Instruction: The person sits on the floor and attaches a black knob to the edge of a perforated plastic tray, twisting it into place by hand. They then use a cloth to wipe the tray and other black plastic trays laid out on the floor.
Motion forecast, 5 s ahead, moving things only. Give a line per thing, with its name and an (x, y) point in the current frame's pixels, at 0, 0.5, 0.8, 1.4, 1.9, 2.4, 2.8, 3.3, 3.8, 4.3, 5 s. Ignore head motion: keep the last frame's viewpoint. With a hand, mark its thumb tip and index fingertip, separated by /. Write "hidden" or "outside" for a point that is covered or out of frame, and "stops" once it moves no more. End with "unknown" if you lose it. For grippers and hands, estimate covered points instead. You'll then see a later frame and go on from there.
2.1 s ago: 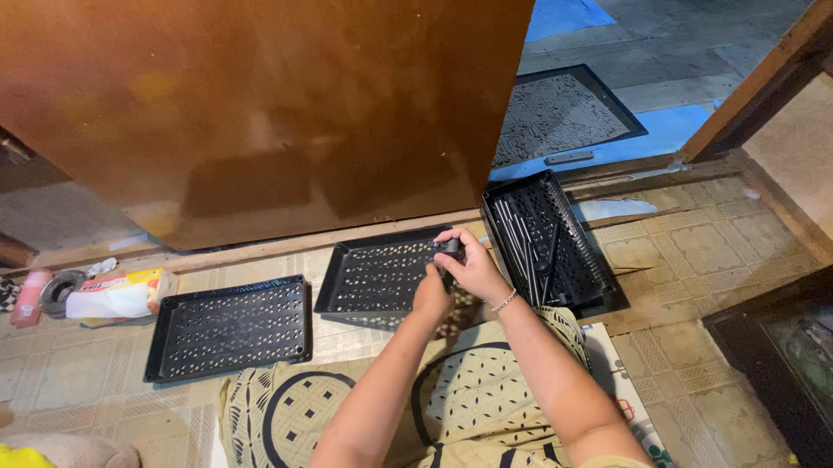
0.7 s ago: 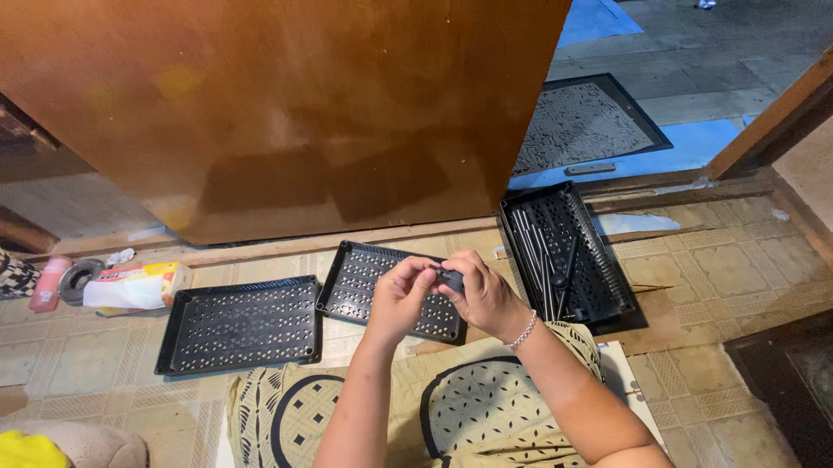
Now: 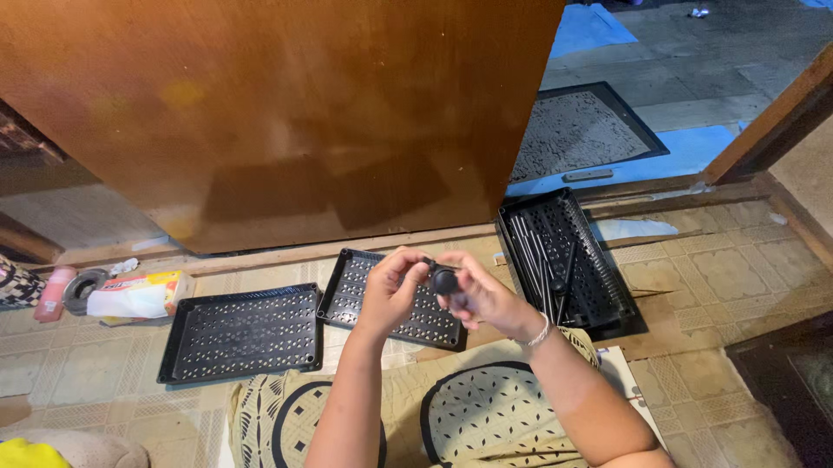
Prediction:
black perforated plastic tray: (388, 299) (388, 299) (388, 299) (402, 288) (401, 289) (396, 275) (387, 276) (372, 348) (373, 302) (366, 320) (392, 308)
black caster wheel knob: (442, 279) (479, 268) (553, 276) (556, 287) stops
cream cloth: hidden hidden hidden hidden outside (631, 438) (649, 325) (416, 246) (443, 199) (451, 213) (476, 250)
left hand: (425, 266)/(429, 263) (442, 273)/(446, 274) (459, 337)/(447, 324) (446, 341)/(453, 335) (451, 330)/(454, 317) (441, 279)/(441, 265) (420, 258)/(407, 250) (416, 272)/(407, 251) (422, 265)/(404, 244) (425, 265)/(405, 242) (397, 284)/(377, 264)
right hand: (462, 273)/(443, 261) (464, 277)/(467, 263) (527, 274)/(543, 262) (597, 462)/(610, 463) outside (631, 413)/(631, 418) (733, 297)/(712, 275) (399, 291)/(379, 270) (447, 225)/(431, 210) (437, 234)/(423, 218) (465, 213)/(470, 205)

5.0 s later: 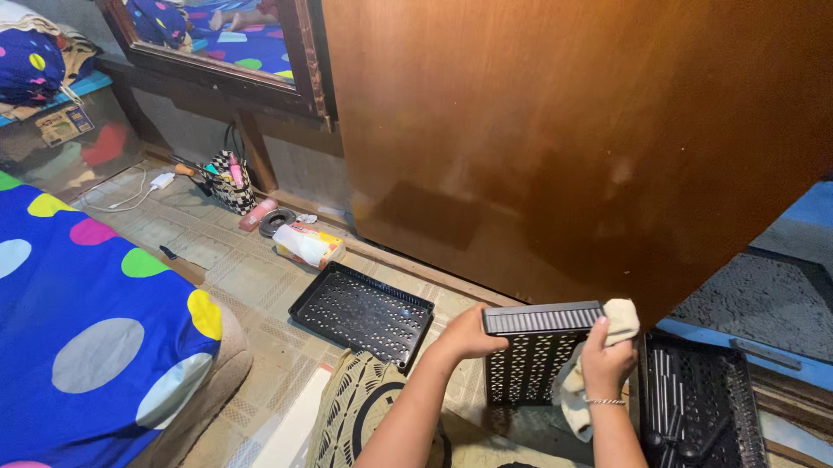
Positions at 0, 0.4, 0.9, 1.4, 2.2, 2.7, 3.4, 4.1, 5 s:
black perforated plastic tray: (538, 355) (500, 355) (484, 349) (469, 344) (525, 353) (538, 351) (546, 348) (539, 338) (520, 337)
cream cloth: (596, 358) (556, 323) (529, 383) (503, 365) (613, 390) (660, 363) (552, 323) (541, 330) (565, 351)
left hand: (500, 345)/(490, 316) (499, 356)/(504, 304) (510, 340)/(487, 297) (503, 339)/(484, 301) (475, 356)/(463, 326) (484, 370)/(479, 335) (529, 360)/(519, 326) (517, 341)/(508, 314) (539, 338)/(534, 291)
right hand: (603, 316)/(610, 311) (542, 321)/(549, 318) (545, 343)/(541, 347) (521, 329)/(511, 338) (623, 334)/(628, 335) (601, 328)/(620, 319) (510, 350)/(516, 312) (513, 357)/(512, 323) (592, 313)/(579, 300)

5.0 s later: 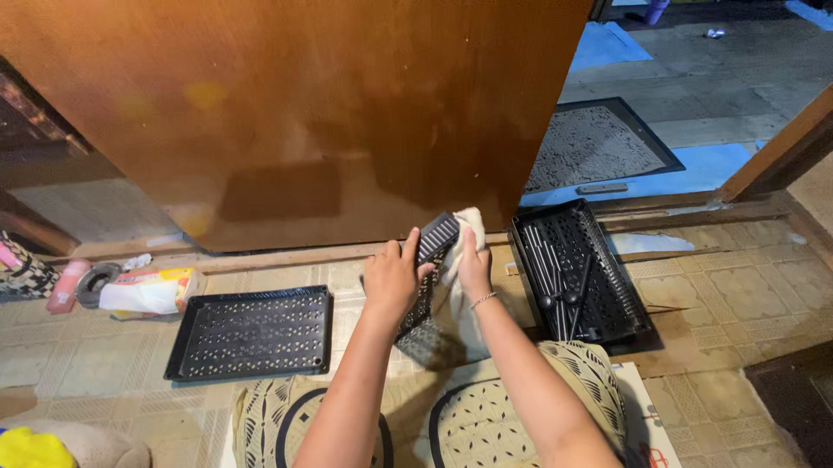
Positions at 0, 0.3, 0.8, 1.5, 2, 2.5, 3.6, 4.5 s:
black perforated plastic tray: (419, 276) (425, 283) (375, 288) (376, 287) (381, 285) (376, 290) (390, 292) (396, 265)
cream cloth: (462, 266) (446, 321) (453, 294) (397, 294) (413, 319) (415, 320) (426, 322) (413, 264)
left hand: (435, 268)/(413, 227) (431, 263)/(415, 227) (376, 256)/(344, 234) (374, 263)/(355, 244) (373, 257)/(352, 239) (368, 271)/(351, 246) (384, 268)/(367, 244) (395, 243)/(385, 229)
right hand: (469, 223)/(455, 215) (448, 260)/(444, 268) (478, 238)/(459, 235) (385, 298)/(403, 265) (407, 284)/(412, 262) (409, 277)/(414, 253) (417, 277)/(417, 267) (414, 259)/(412, 235)

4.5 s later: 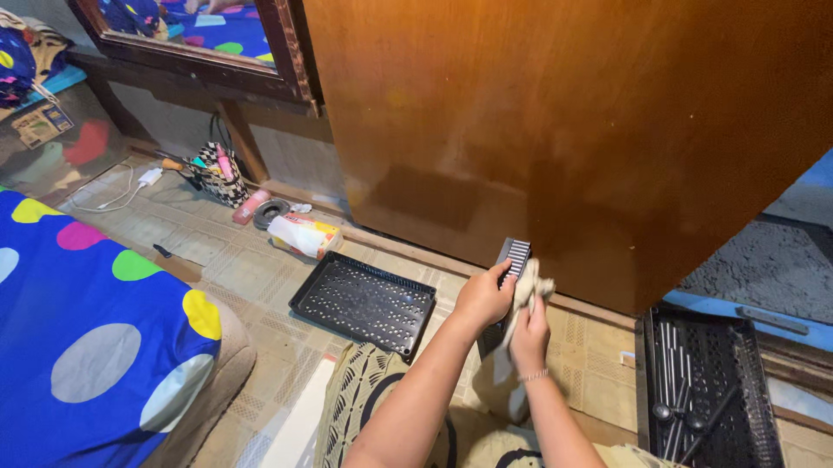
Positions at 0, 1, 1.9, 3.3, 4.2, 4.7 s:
black perforated plastic tray: (505, 299) (492, 312) (488, 310) (516, 295) (521, 315) (530, 314)
cream cloth: (521, 306) (514, 330) (492, 378) (486, 326) (508, 368) (479, 367)
left hand: (513, 278)/(508, 262) (510, 290)/(497, 264) (484, 278)/(469, 256) (521, 285)/(502, 239) (515, 300)/(512, 254) (522, 288)/(514, 252)
right hand: (524, 301)/(531, 278) (521, 278)/(527, 259) (495, 342)/(498, 335) (474, 318)/(478, 309) (508, 332)/(502, 332) (472, 335)/(471, 314)

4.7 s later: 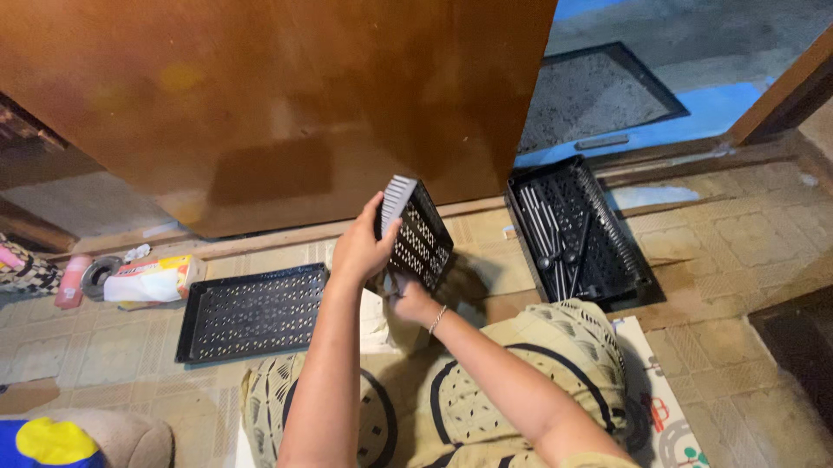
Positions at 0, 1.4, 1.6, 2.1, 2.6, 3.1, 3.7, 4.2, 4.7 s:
black perforated plastic tray: (416, 241) (399, 244) (409, 244) (412, 246) (414, 253) (421, 245) (419, 237) (420, 223) (440, 235)
cream cloth: (398, 309) (394, 320) (381, 313) (415, 322) (445, 308) (432, 313) (424, 302) (404, 287) (418, 265)
left hand: (397, 222)/(376, 191) (378, 224)/(358, 193) (389, 225)/(371, 194) (399, 223)/(382, 191) (408, 236)/(392, 197) (416, 223)/(398, 191) (411, 217)/(391, 186) (393, 217)/(384, 191) (395, 231)/(384, 206)
right hand: (379, 285)/(368, 268) (381, 295)/(368, 286) (377, 300)/(355, 279) (404, 314)/(405, 298) (435, 264)/(436, 258) (413, 308)/(412, 302) (392, 285)/(390, 288) (402, 237)/(390, 238) (414, 231)/(399, 223)

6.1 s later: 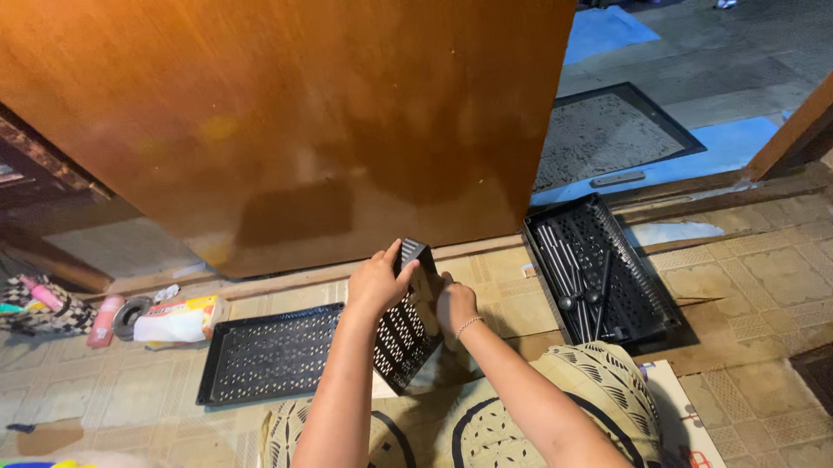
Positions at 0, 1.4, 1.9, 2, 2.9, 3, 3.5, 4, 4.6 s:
black perforated plastic tray: (405, 322) (409, 321) (411, 315) (413, 316) (417, 313) (415, 314) (424, 306) (422, 304) (423, 314)
cream cloth: (432, 309) (432, 319) (436, 336) (434, 338) (436, 340) (431, 334) (417, 312) (431, 346) (442, 267)
left hand: (416, 263)/(396, 239) (425, 260)/(404, 232) (428, 257)/(406, 228) (427, 256)/(406, 229) (433, 253)/(411, 227) (430, 251)/(409, 226) stops
right hand: (433, 296)/(438, 286) (411, 308)/(418, 273) (413, 327)/(417, 302) (407, 313)/(414, 290) (412, 324)/(413, 314) (408, 304)/(407, 295) (409, 296)/(395, 296) (414, 361)/(413, 354) (395, 285)/(413, 252)

